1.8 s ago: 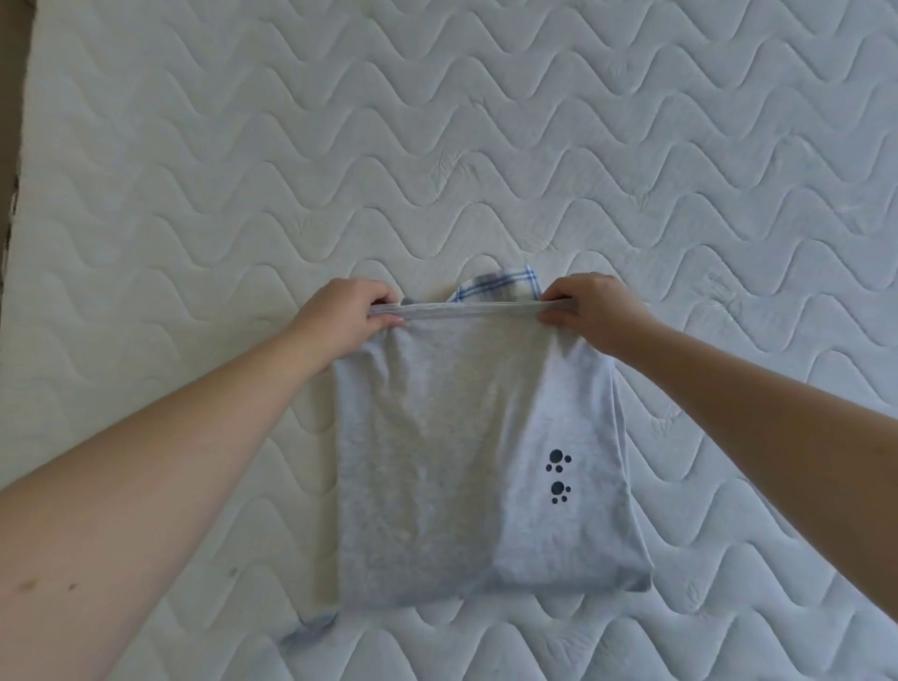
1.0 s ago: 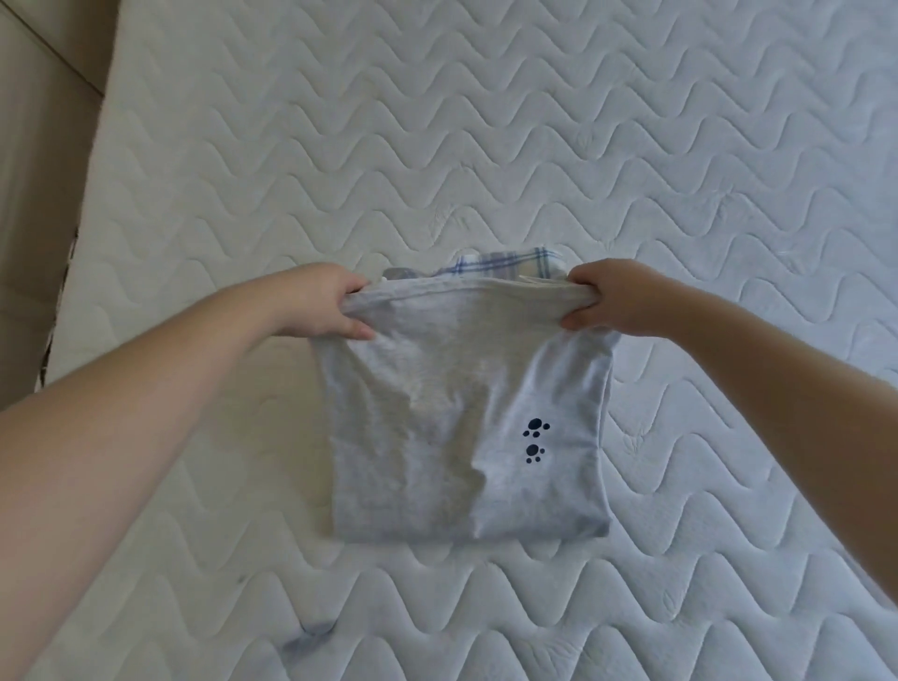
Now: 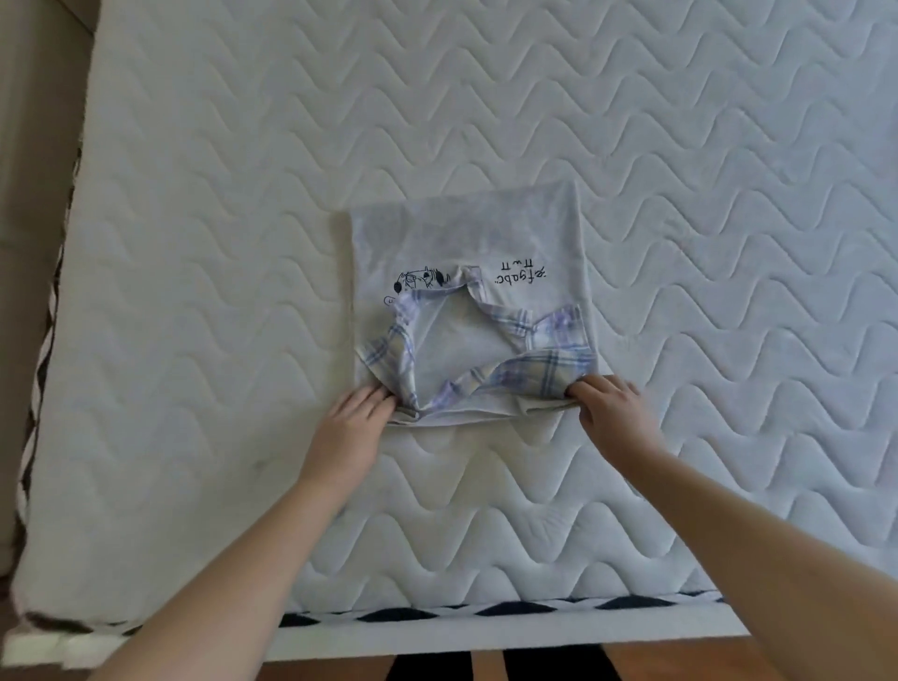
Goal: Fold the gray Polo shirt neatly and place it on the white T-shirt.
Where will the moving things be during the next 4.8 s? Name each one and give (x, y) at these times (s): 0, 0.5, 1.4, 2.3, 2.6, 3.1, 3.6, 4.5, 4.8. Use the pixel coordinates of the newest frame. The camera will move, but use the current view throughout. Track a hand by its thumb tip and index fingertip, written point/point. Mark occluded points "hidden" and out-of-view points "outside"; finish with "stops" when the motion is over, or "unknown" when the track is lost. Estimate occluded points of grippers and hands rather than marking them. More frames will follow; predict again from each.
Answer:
left hand: (375, 425)/(385, 409) (430, 410)/(414, 395) (471, 397)/(483, 387) (515, 369)/(525, 349) (554, 336)/(558, 307) (521, 292)/(506, 293) (516, 406)/(505, 386) (386, 420)/(399, 407) (386, 407)/(393, 407)
right hand: (590, 415)/(572, 398) (587, 339)/(584, 369) (588, 357)/(583, 347) (577, 358)/(583, 352) (573, 357)/(572, 361) (531, 393)/(539, 393) (549, 394)/(535, 400) (565, 388)/(559, 411) (550, 392)/(551, 395)

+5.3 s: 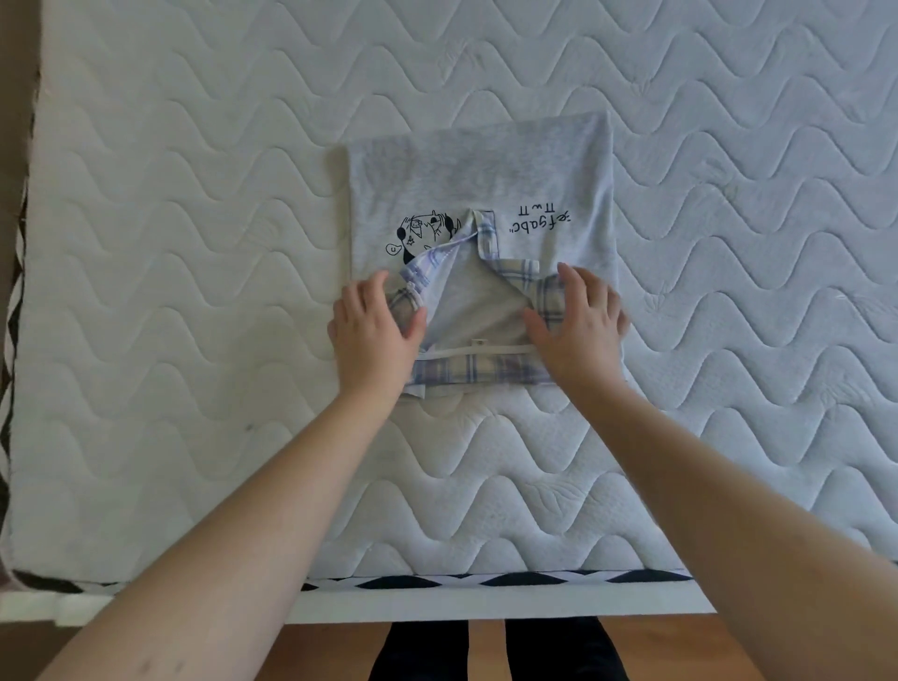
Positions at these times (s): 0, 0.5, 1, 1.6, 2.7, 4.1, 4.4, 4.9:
gray polo shirt with plaid collar: (481, 253) (483, 248) (484, 250) (483, 256) (485, 255) (484, 259) (486, 258) (450, 295)
left hand: (417, 313)/(385, 283) (452, 315)/(469, 301) (463, 312)/(469, 297) (437, 323)/(437, 313) (412, 377)/(408, 356) (401, 329)/(392, 345) (403, 356)/(392, 341) (317, 325)/(293, 319)
right hand: (529, 309)/(563, 267) (548, 278)/(554, 278) (514, 320)/(499, 290) (529, 302)/(531, 296) (553, 361)/(565, 337) (554, 325)/(567, 343) (563, 334)/(576, 339) (456, 423)/(468, 432)

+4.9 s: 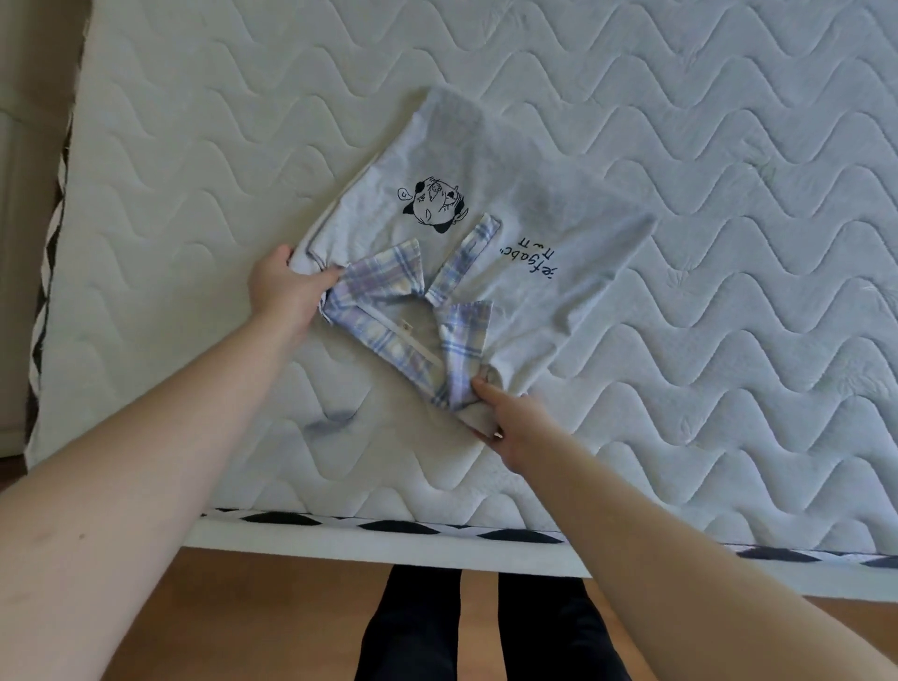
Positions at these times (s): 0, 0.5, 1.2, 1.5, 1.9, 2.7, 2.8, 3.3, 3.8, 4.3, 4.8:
gray polo shirt with plaid collar: (473, 253) (434, 249) (412, 272) (406, 263) (403, 257) (370, 256) (342, 242) hidden hidden hidden hidden
left hand: (340, 270)/(318, 264) (300, 242)/(266, 229) (326, 345)/(353, 368) (367, 370)/(367, 378) (396, 371)/(382, 374) (355, 371)/(352, 367) (339, 372)/(333, 390) unknown
right hand: (467, 379)/(478, 391) (353, 388)/(368, 402) (318, 250)/(318, 242) (309, 237)/(286, 187) (297, 253)/(277, 197) (293, 156)/(317, 129) (290, 97)/(329, 61) unknown

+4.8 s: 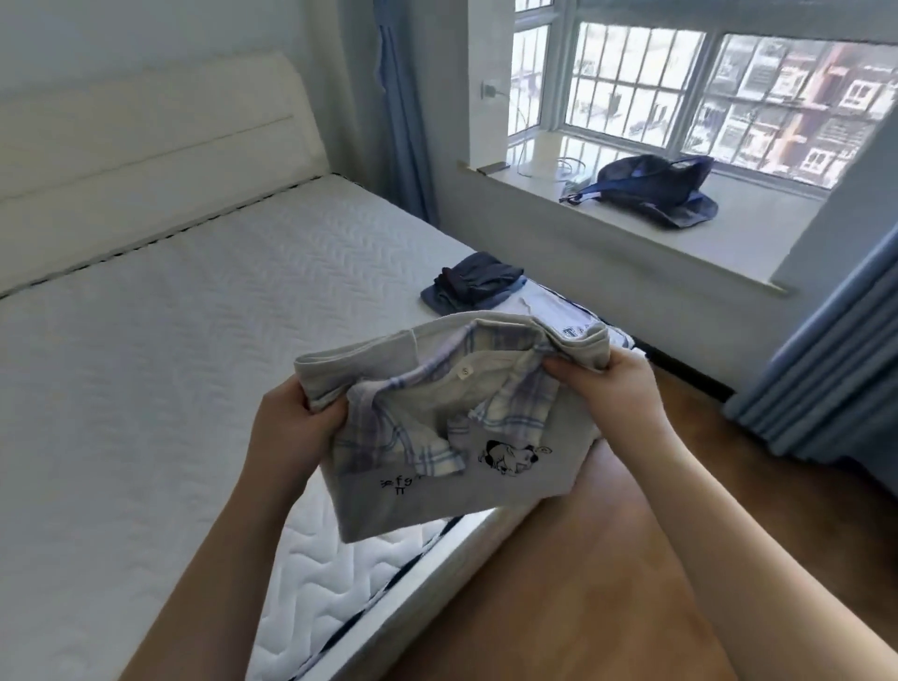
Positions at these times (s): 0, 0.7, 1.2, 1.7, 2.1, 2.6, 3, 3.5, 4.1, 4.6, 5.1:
gray polo shirt with plaid collar: (456, 428) (678, 367) (650, 299) (654, 281) (627, 284) (573, 290) (549, 303) (538, 331) stops
left hand: (358, 395)/(355, 376) (602, 324)/(595, 329) (593, 288)/(590, 283) (608, 286)/(607, 274) (581, 296)/(575, 291) (532, 309)/(529, 300) (499, 311)/(493, 310) (481, 326)/(474, 327) (506, 334)/(496, 322) (513, 321)/(510, 321) (522, 322)/(511, 319)
right hand: (543, 361)/(552, 343) (749, 326)/(754, 321) (701, 277)/(705, 278) (685, 258)/(688, 259) (640, 252)/(643, 252) (587, 263)/(595, 262) (550, 270)/(554, 271) (529, 294)/(532, 291) (538, 304)/(540, 303) (533, 308)/(534, 312) (535, 311)/(542, 303)

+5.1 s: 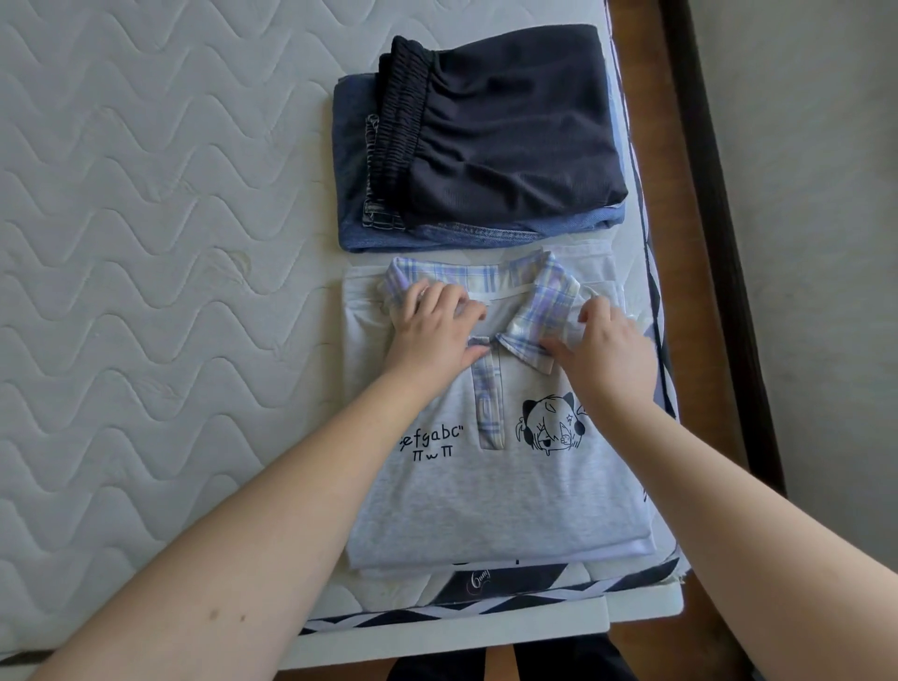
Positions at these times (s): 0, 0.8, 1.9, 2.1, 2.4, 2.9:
left hand: (486, 348)/(473, 316) (445, 381)/(414, 329) (363, 531)/(359, 541) (357, 536)/(353, 565) (366, 557)/(355, 588) (373, 561)/(378, 570)
right hand: (546, 336)/(587, 323) (526, 350)/(543, 297) (629, 507)/(637, 539) (640, 518)/(666, 555) (638, 541)/(671, 577) (634, 532)/(652, 550)

